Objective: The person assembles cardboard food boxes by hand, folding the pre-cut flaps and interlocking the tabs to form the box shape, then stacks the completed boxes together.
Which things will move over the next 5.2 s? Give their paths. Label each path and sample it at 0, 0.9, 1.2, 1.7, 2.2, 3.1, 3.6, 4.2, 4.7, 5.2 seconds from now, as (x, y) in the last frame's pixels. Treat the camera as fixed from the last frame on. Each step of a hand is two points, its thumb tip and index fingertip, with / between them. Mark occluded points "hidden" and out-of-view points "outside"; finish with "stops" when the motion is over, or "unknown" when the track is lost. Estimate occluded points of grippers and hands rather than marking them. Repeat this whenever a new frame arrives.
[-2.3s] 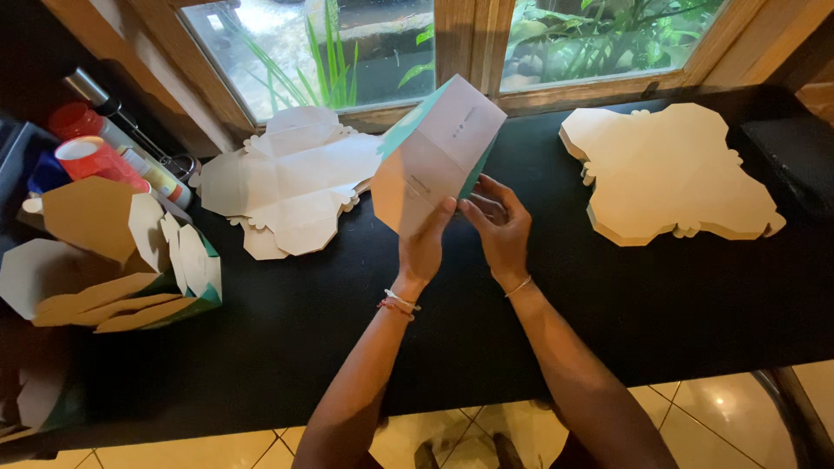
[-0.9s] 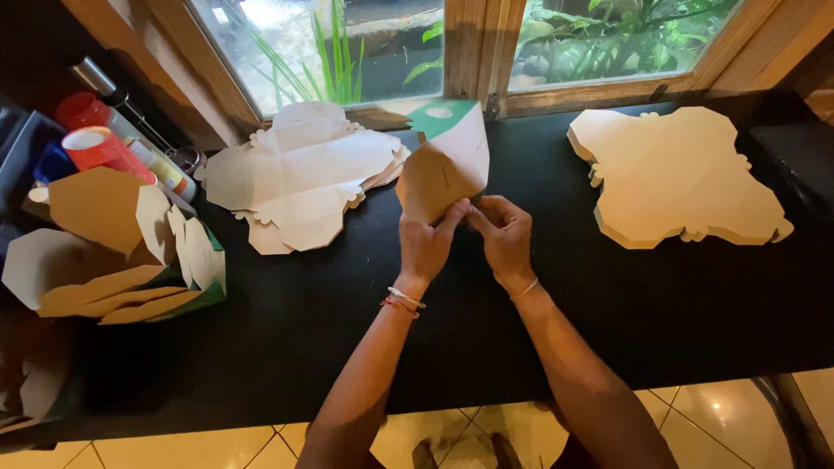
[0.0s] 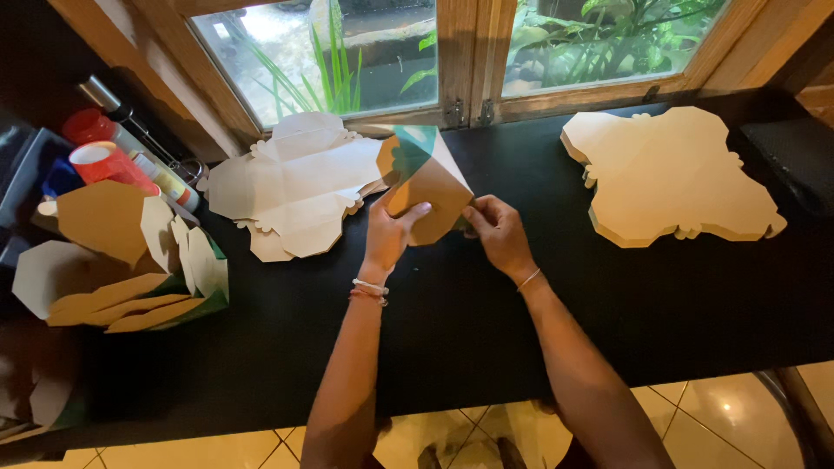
left hand: (432, 205)/(422, 184) (444, 217)/(445, 205) (459, 218)/(449, 236) (457, 221)/(457, 225) (452, 210)/(444, 225) (457, 215)/(451, 198) (429, 206)/(423, 186) (456, 220)/(448, 213) (435, 214)/(426, 191) (427, 211)/(433, 188)
right hand: (463, 207)/(464, 213) (465, 211)/(465, 202) (458, 210)/(473, 197) (461, 212)/(468, 182) (462, 206)/(483, 190) (470, 204)/(468, 190) (450, 223)/(460, 211) (474, 219)/(485, 221) (460, 215)/(464, 213) (457, 217)/(482, 185)

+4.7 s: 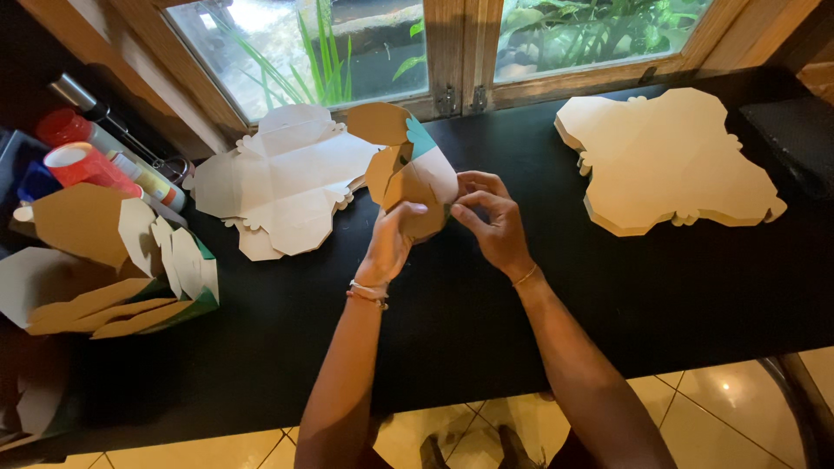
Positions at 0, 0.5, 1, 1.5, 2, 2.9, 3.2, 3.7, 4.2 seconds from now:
white and teal cardboard food box: (412, 172) (424, 174) (420, 157) (430, 165) (436, 186) (433, 196) (440, 202) (444, 190) (447, 185)
left hand: (426, 207)/(416, 184) (418, 204)/(423, 180) (450, 204)/(442, 184) (444, 212)/(445, 193) (439, 221)/(445, 213) (440, 226)/(428, 222) (452, 222)/(434, 227) (445, 217)/(446, 217) (450, 214)/(449, 220)
right hand: (451, 208)/(455, 205) (448, 210)/(473, 175) (448, 207)/(468, 171) (451, 204)/(460, 170) (444, 210)/(457, 175) (466, 189)/(471, 186) (478, 189)/(485, 186) (462, 195)/(474, 190) (462, 193)/(498, 181)

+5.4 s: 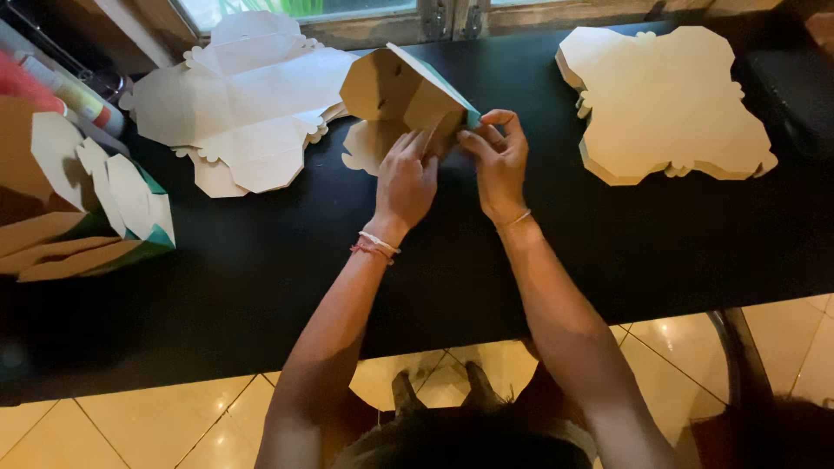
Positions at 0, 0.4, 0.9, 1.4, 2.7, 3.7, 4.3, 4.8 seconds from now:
white and teal cardboard food box: (407, 109) (404, 110) (402, 114) (397, 130) (424, 91) (394, 96) outside outside
left hand: (434, 154)/(437, 131) (439, 152)/(445, 136) (450, 155)/(447, 133) (452, 152)/(454, 143) (393, 140)/(399, 138) (388, 159)/(275, 54) outside outside
right hand: (463, 132)/(484, 121) (468, 131)/(477, 122) (463, 128)/(471, 123) (462, 129)/(467, 129) (415, 165)/(498, 84) (426, 131)/(476, 85) (431, 149)/(453, 110) (432, 150)/(448, 118)

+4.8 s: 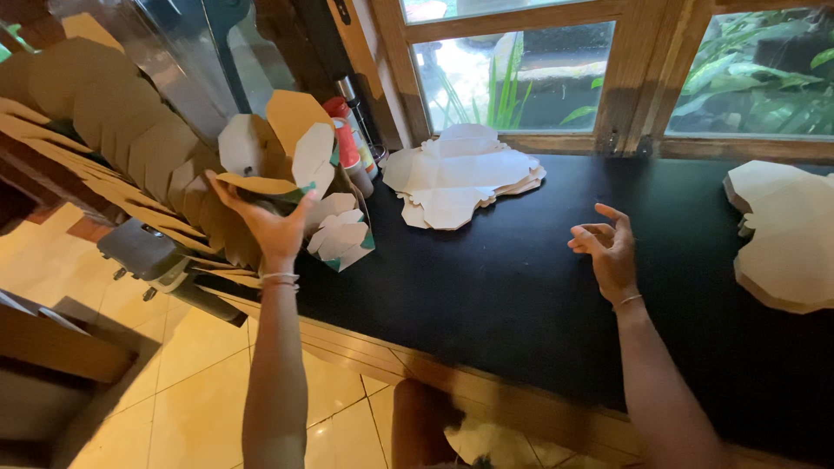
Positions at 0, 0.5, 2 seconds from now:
white and teal cardboard food box: (278, 154) (303, 150) (335, 178)
left hand: (317, 187)/(211, 171) (327, 193)/(235, 157) (304, 183)/(297, 160)

